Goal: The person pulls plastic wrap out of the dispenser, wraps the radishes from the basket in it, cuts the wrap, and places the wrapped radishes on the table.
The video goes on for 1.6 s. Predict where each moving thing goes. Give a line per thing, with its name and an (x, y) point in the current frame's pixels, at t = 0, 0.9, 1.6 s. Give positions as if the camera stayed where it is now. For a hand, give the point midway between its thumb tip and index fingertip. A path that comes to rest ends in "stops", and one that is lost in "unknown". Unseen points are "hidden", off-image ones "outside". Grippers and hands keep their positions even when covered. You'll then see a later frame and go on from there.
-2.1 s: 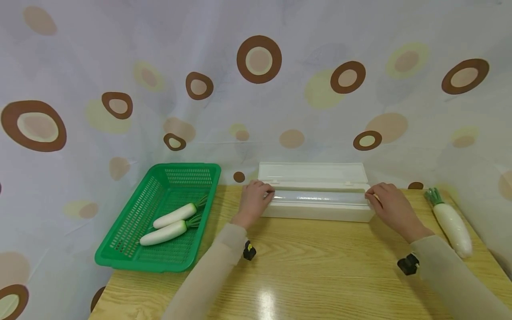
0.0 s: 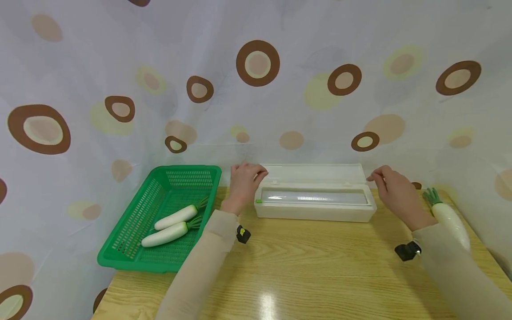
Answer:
left hand: (273, 173) (270, 163) (266, 155)
right hand: (374, 177) (379, 167) (383, 156)

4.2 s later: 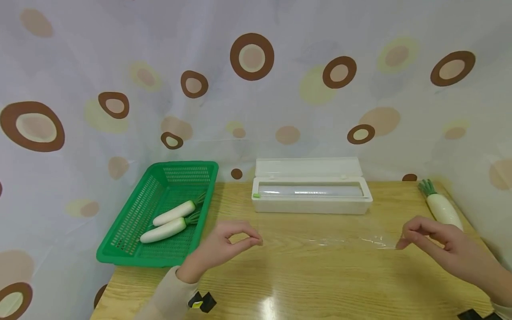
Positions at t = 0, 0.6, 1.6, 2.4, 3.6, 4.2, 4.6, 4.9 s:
clear plastic wrap sheet: (323, 224) (318, 246) (317, 248) stops
left hand: (265, 238) (271, 282) (272, 291) (270, 296) (241, 241) (198, 195) (191, 204) (191, 209)
right hand: (406, 233) (384, 276) (372, 277) (369, 283) (372, 282) stops

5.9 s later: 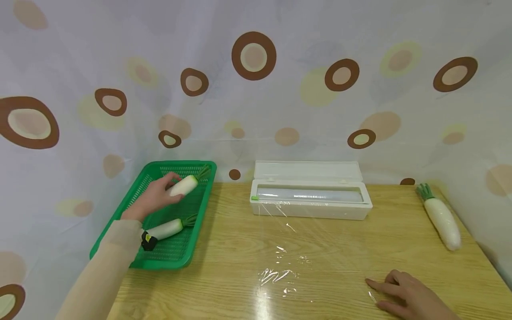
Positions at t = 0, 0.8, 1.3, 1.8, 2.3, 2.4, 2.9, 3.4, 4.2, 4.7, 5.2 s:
white radish with green stalks: (181, 188) (252, 206) (313, 257) (327, 271) (322, 269) (321, 269) (319, 265) stops
clear plastic wrap sheet: (312, 250) (312, 250) (312, 250) (312, 250) (312, 250) (312, 250) (312, 250) (312, 250) (315, 245) (315, 242) (315, 239)
left hand: (193, 188) (259, 205) (315, 252) (328, 267) (322, 264) (321, 263) (311, 257) (289, 278) (279, 286) (278, 278) (277, 259)
right hand: (371, 288) (372, 287) (371, 287) (373, 290) (372, 286) (372, 286) (373, 288) (373, 292) (379, 287) (381, 279) (381, 271)

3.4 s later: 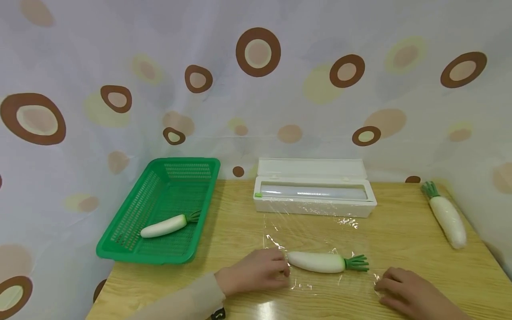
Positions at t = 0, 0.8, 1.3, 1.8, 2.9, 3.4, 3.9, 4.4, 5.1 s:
clear plastic wrap sheet: (318, 243) (318, 241) (319, 239) (319, 236) (320, 236) (319, 236) (319, 236) (319, 234) (319, 232)
left hand: (292, 275) (282, 282) (281, 275) (280, 256) (279, 244) (307, 257) (317, 260) (316, 255) (315, 250)
right hand: (376, 290) (382, 285) (385, 277) (384, 269) (377, 258) (377, 260) (378, 256) (356, 250) (334, 253)

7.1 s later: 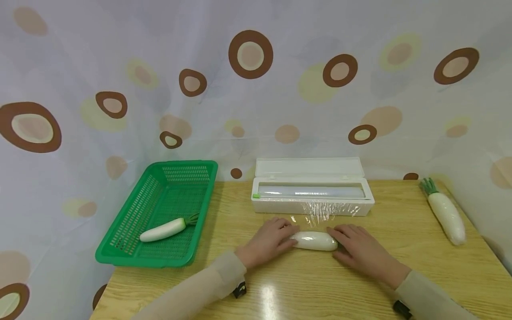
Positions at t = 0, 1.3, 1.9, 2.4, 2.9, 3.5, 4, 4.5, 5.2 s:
white radish with green stalks: (317, 241) (310, 232) (294, 231) stops
green slide cutter: (256, 196) (256, 196) (256, 196) (256, 196) (256, 196) (255, 196) (258, 196) (261, 197) (276, 196)
left hand: (302, 232) (297, 225) (285, 215) (270, 193) stops
right hand: (332, 238) (331, 231) (328, 223) (305, 212) (278, 199) (262, 194) (266, 195) (267, 195) (280, 196)

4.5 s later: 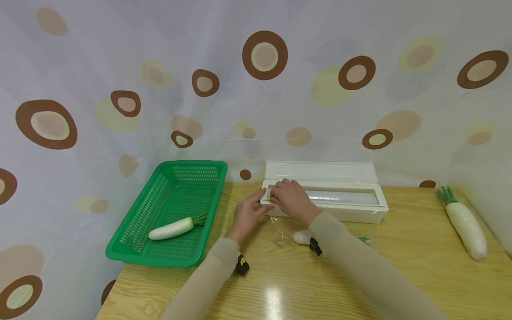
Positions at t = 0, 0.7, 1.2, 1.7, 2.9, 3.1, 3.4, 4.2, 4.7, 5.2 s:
white radish with green stalks: (305, 237) (305, 237) (305, 237) (305, 237) (305, 237) (305, 237) (305, 237) (317, 239) (321, 239) (322, 242)
clear plastic wrap sheet: (292, 232) (292, 232) (292, 232) (292, 232) (292, 232) (292, 232) (292, 232) (318, 237) (321, 237) (323, 239)
green slide cutter: (270, 199) (285, 199) (324, 201) (356, 204) (381, 204) stops
left hand: (275, 195) (275, 195) (276, 195) (275, 196) (275, 196) (275, 196) (273, 195) (310, 230) stops
right hand: (276, 198) (289, 199) (329, 202) (360, 205) (386, 205) (386, 204) (382, 203) (350, 233) (346, 238) (345, 239)

